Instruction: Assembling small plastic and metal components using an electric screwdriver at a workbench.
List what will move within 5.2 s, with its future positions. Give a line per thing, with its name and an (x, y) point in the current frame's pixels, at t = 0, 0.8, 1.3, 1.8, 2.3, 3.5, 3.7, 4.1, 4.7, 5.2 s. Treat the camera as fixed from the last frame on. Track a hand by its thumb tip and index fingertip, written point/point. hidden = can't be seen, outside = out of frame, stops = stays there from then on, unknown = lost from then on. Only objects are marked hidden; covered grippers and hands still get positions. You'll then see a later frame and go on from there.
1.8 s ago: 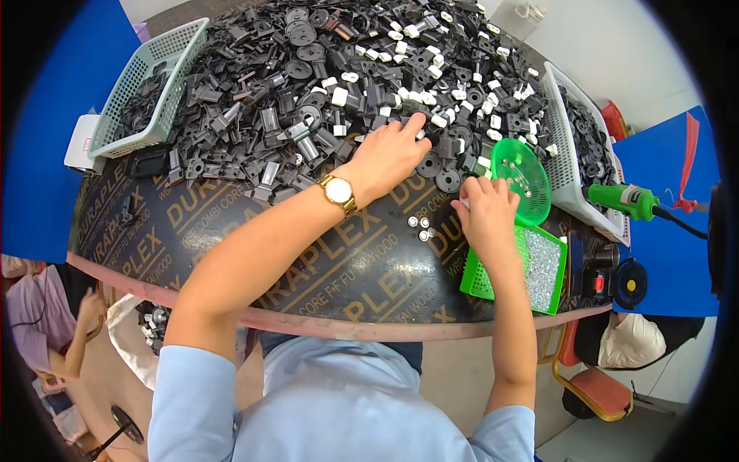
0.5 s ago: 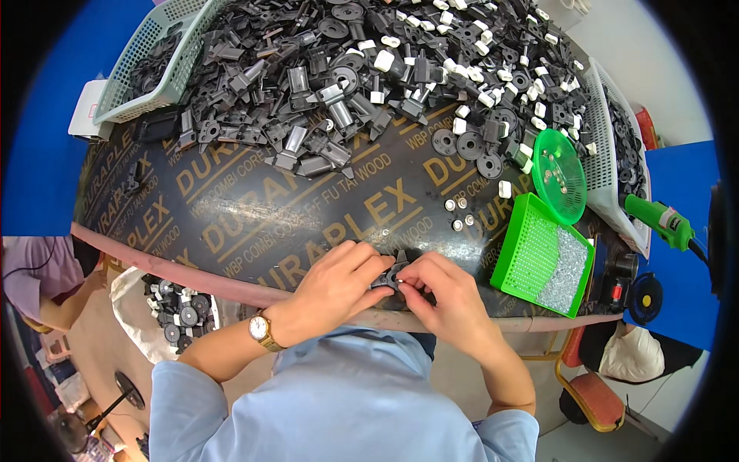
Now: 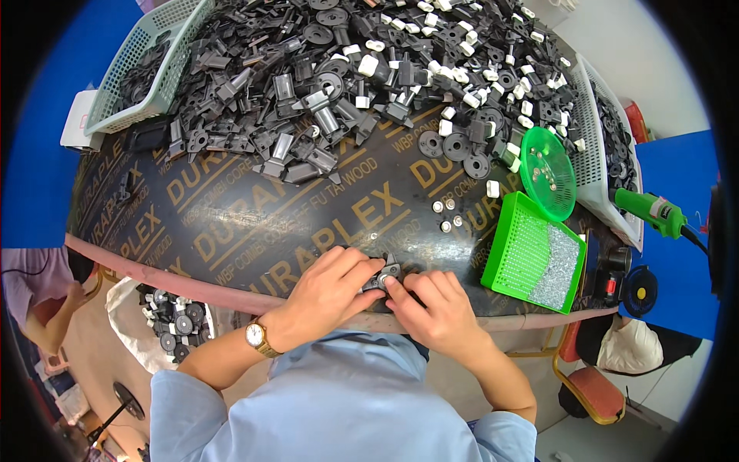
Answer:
green electric screwdriver: (650, 211) (650, 211) (650, 211) (650, 211) (649, 199) (610, 251) (611, 256) (610, 259) (615, 273) (571, 236)
black plastic disc: (477, 165) (407, 261) (391, 276) (393, 271) (390, 267) (400, 266) (401, 265) (412, 235) stops
left hand: (375, 297)/(383, 263) (367, 292)/(386, 255) (366, 293)/(390, 255) (375, 296)/(396, 267) (392, 291)/(395, 247) (401, 290)/(404, 245) (401, 289)/(407, 245) (409, 260)/(422, 215) (412, 256)/(425, 216) (415, 257)/(427, 214)
right hand: (397, 302)/(390, 284) (436, 275)/(432, 270) (416, 293)/(409, 285) (629, 249)/(632, 248) (627, 179)/(650, 179) (584, 228)/(598, 208) (584, 234)/(599, 214) (589, 237)/(601, 219) (616, 284)/(613, 208) (513, 237)/(520, 163)

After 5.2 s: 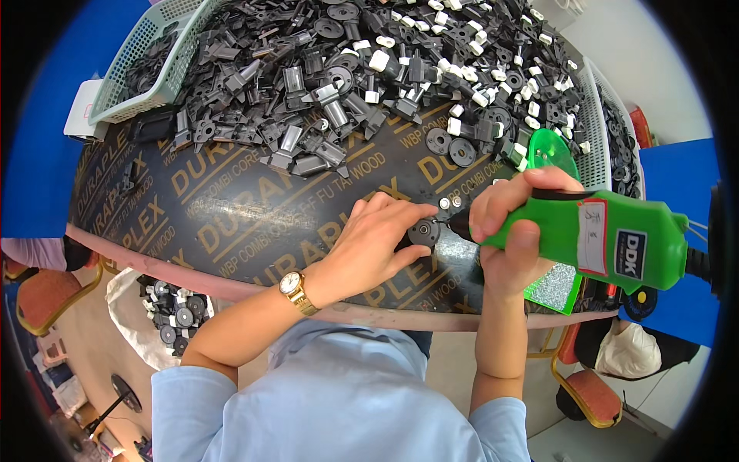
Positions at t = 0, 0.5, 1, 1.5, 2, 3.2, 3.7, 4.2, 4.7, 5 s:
green electric screwdriver: (581, 233) (571, 190) (624, 271) (618, 266) (604, 283) (627, 277) (618, 270) (617, 267) (621, 275) (593, 292)
black bracket with white cap: hidden hidden (414, 264) (413, 267) (419, 266) (420, 270) (422, 247) (424, 240) (427, 239) (434, 242)
black plastic disc: (424, 231) (427, 232) (418, 246) (419, 246) (424, 247) (419, 259) (408, 244) (408, 241) (412, 241) (420, 243)
left hand: (421, 254)/(434, 211) (426, 252)/(436, 214) (420, 260)/(425, 222) (421, 272)/(429, 228) (426, 272)/(432, 227) (412, 272)/(437, 246) (414, 263)/(422, 227) (406, 260)/(419, 224) (415, 264)/(426, 223) (417, 263)/(433, 223)
right hand: (525, 233)/(531, 162) (489, 171)/(509, 149) (618, 277)/(609, 224) (602, 265)/(597, 223) (581, 349)/(574, 205) (626, 290)/(616, 230) (611, 281)/(600, 226) (609, 276)/(599, 228) (618, 277)/(611, 233) (590, 359)/(587, 219)

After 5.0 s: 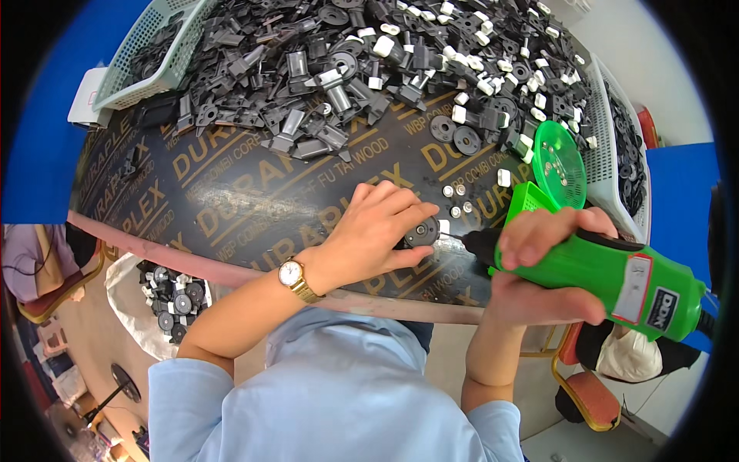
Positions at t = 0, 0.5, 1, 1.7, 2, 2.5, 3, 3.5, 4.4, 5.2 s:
green electric screwdriver: (603, 275) (521, 250) (644, 248) (659, 229) (660, 207) stops
black bracket with white cap: (434, 230) (428, 229) (411, 235) hidden hidden hidden hidden hidden hidden hidden
black plastic disc: (420, 231) (422, 231) (398, 237) hidden hidden hidden hidden hidden hidden hidden
black bracket with white cap: hidden hidden hidden hidden hidden (378, 229) (385, 241) (388, 247) (388, 247) (382, 248)
black plastic disc: (466, 140) (466, 140) (466, 140) (466, 140) (466, 140) (466, 140) (466, 140) (466, 140) (466, 140) (387, 228)
left hand: (416, 252)/(434, 210) (422, 256)/(434, 212) (402, 264)/(402, 221) (294, 196)/(295, 156) (415, 82)/(435, 52) (396, 235)/(365, 212) (388, 265)/(390, 220) (386, 264)/(395, 222) (388, 264)/(398, 219) (380, 258)/(392, 178)
right hand: (596, 354)/(592, 205) (480, 253)/(504, 172) (656, 265)/(625, 176) (641, 212)/(649, 212) (602, 211)/(616, 208) (459, 193)/(464, 181) (429, 220)/(433, 211) (407, 263)/(399, 243) (480, 136)/(492, 129) (419, 246)/(417, 235)

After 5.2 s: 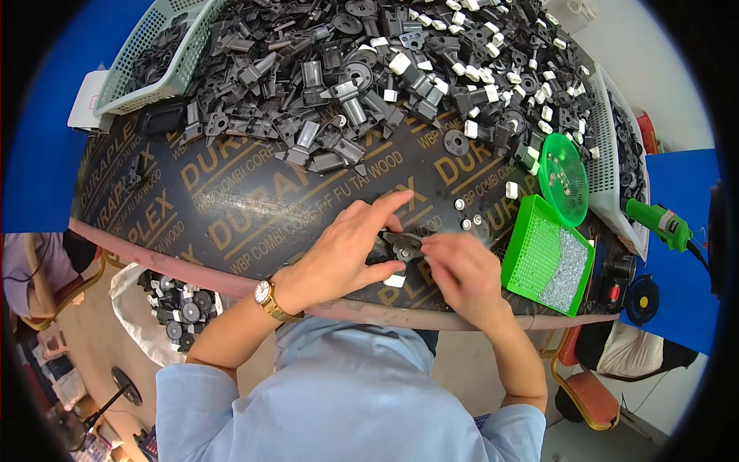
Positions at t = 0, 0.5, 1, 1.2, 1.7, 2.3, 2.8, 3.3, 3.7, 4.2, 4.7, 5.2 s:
green electric screwdriver: (659, 222) (659, 222) (659, 222) (659, 210) (676, 297) (626, 282) (625, 282) (642, 296) (599, 251) (575, 218) (650, 297) (624, 290)
black bracket with white cap: (398, 261) (396, 270) (394, 271) (394, 271) (402, 266) (408, 262) (409, 262) (423, 245) (426, 246) (427, 248) (423, 245) (421, 244)
black plastic disc: (404, 241) (403, 254) (400, 252) (402, 253) (408, 247) (413, 244) (415, 243) (427, 225) (429, 225) (433, 225) (426, 223) (424, 222)
left hand: (395, 269)/(410, 193) (381, 271)/(406, 245) (387, 280)/(399, 246) (380, 288)/(401, 246) (388, 279)/(410, 241) (394, 275)/(416, 234) (393, 276)/(416, 235) (407, 261)/(426, 226) (415, 256)/(427, 228) (416, 255)/(430, 227) (411, 256)/(423, 229) (407, 257)/(422, 229)
right hand: (433, 259)/(432, 248) (414, 274)/(413, 262) (650, 217)/(673, 243) (641, 191)/(660, 190) (674, 268)/(688, 262) (600, 265)/(613, 245) (599, 269)/(610, 245) (641, 301)/(644, 250) (550, 254)/(558, 174) (474, 197)/(507, 164) (648, 299)/(645, 236) (613, 293)/(609, 245)

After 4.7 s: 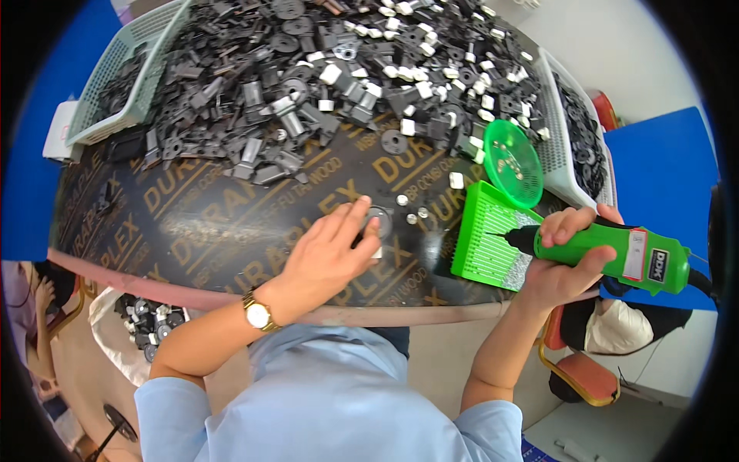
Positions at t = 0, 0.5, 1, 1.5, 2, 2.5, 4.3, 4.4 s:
green electric screwdriver: (610, 252) (584, 256) (580, 258) (546, 241) (489, 172) (539, 239) (598, 283) (586, 276)
black bracket with white cap: (375, 244) (374, 243) (376, 247) (388, 256) (391, 257) (392, 259) (379, 226) (387, 229)
black plastic disc: (375, 222) (374, 222) (377, 227) (394, 235) (395, 236) (389, 241) (363, 228) (370, 229)
left hand: (366, 256)/(373, 227) (363, 258)/(373, 228) (363, 259)/(374, 225) (376, 271)/(395, 233) (379, 267)/(393, 235) (382, 270)/(397, 236) (370, 248)/(371, 205) (376, 249)/(379, 208)
right hand: (614, 259)/(602, 199) (577, 264)/(568, 218) (563, 261)/(562, 219) (543, 306)/(510, 171) (430, 208)/(432, 141) (560, 275)/(515, 179) (597, 310)/(586, 228) (597, 321)/(579, 220)

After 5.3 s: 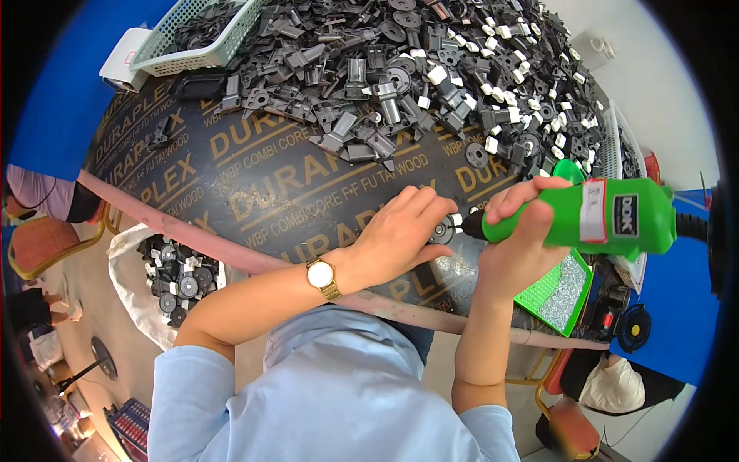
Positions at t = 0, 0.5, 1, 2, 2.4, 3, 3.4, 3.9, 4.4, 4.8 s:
green electric screwdriver: (577, 216) (656, 290) (661, 251) (657, 240) stops
black bracket with white cap: (450, 224) (273, 238) hidden hidden hidden hidden hidden hidden hidden hidden
black plastic disc: (440, 229) (255, 232) hidden hidden hidden hidden hidden hidden hidden hidden
black bracket with white cap: hidden hidden hidden (520, 152) (505, 149) (424, 243) (427, 243) (429, 244) (421, 244) (413, 243)
black plastic disc: (477, 155) (477, 155) (477, 155) (477, 155) (477, 155) (477, 155) (477, 155) (458, 178) (427, 231) (426, 238)
left hand: (442, 254)/(453, 211) (263, 250)/(260, 230) (216, 202)/(206, 180) (499, 161)/(525, 155) (489, 159)/(494, 146) (406, 271)/(431, 213) (406, 273)/(435, 212) (403, 273)/(433, 206) (406, 273)/(431, 195) (402, 271)/(425, 209)
right hand: (541, 203)/(534, 171) (657, 306)/(655, 240) (658, 234)/(661, 239) (471, 216)/(472, 194) (469, 221)/(475, 216) (448, 247)/(446, 239) (435, 274)/(424, 248) (459, 190)/(463, 178) (443, 249)/(436, 234) (437, 263)/(432, 243)

